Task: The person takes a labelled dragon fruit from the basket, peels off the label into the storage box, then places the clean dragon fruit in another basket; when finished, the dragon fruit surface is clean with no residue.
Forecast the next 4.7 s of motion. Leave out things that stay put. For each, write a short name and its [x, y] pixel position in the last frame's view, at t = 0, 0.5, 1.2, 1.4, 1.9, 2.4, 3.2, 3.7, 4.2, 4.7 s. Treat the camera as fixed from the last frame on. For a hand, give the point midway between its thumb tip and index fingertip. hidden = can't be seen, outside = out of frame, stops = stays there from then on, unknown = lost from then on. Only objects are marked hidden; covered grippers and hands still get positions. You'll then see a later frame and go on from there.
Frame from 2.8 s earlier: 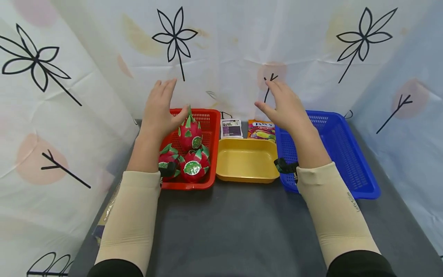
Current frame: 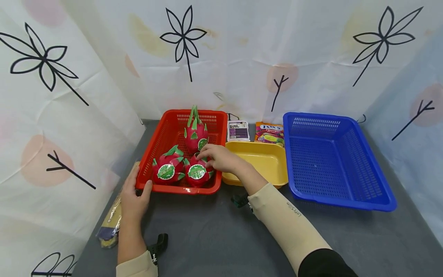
red dragon fruit with green tips: [198, 170] [195, 170] [191, 157] [192, 154] [210, 154] [242, 170] [244, 212] [246, 211] [247, 206] [247, 206]
round green and white label: [197, 172] [193, 170] [189, 159] [190, 154] [208, 152] [241, 167] [241, 210] [244, 207] [244, 203] [244, 202]
left hand: [141, 175] [142, 175] [141, 174] [141, 174] [141, 174] [141, 174] [141, 174] [141, 175] [137, 174] [159, 175]
right hand: [199, 164] [197, 164] [197, 152] [200, 149] [222, 150] [257, 169] [256, 214] [256, 212] [256, 207] [255, 207]

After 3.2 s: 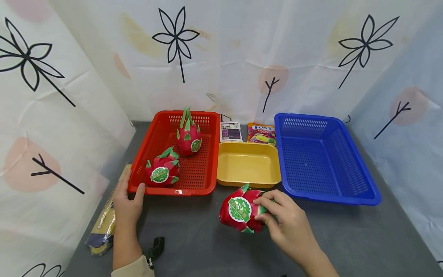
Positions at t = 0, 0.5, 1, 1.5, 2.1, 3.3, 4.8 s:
left hand: [133, 177] [133, 178] [129, 177] [154, 177] [203, 189] [237, 204] [240, 206]

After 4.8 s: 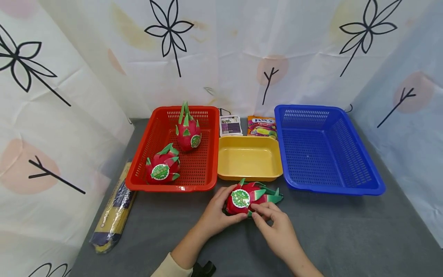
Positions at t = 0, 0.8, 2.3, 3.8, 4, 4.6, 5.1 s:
round green and white label: [240, 198] [241, 199] [233, 151] [225, 167] stops
left hand: [242, 201] [243, 202] [237, 199] [234, 194] [235, 195] [235, 197] [234, 199]
right hand: [250, 211] [248, 205] [241, 149] [229, 164] [231, 160] [259, 150] [314, 143]

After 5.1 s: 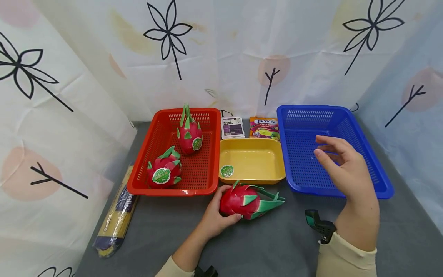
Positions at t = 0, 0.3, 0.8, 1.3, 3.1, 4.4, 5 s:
red dragon fruit with green tips: [244, 202] [243, 202] [243, 202] [242, 202] [331, 161] [326, 174] [325, 173]
left hand: [236, 202] [236, 202] [235, 199] [234, 200] [314, 159] [322, 172] [321, 168]
right hand: [317, 145] [346, 147] [379, 158] [379, 163] stops

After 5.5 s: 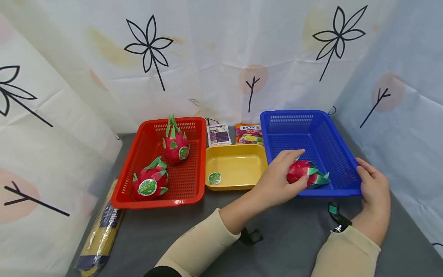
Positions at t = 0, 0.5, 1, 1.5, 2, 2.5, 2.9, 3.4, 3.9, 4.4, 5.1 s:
left hand: [307, 165] [244, 165] [153, 174] [109, 182] [111, 189] stops
right hand: [357, 161] [357, 161] [355, 162] [356, 162] [356, 162] [362, 162] [361, 148] [316, 142] [268, 153] [221, 165] [180, 177]

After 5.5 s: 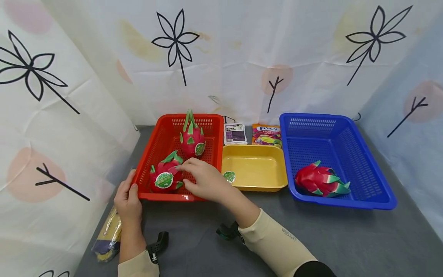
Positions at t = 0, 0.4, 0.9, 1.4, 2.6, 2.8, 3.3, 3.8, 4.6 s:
red dragon fruit with green tips: [166, 175] [166, 175] [166, 175] [165, 177] [185, 160] [200, 164] [237, 183] [249, 210] [238, 212]
red dragon fruit with long green leaves: [192, 140] [192, 140] [192, 140] [194, 141] [184, 145] stops
right hand: [178, 177] [173, 174] [171, 174] [167, 175] [196, 158] [213, 162] [252, 182] [262, 211] [245, 212]

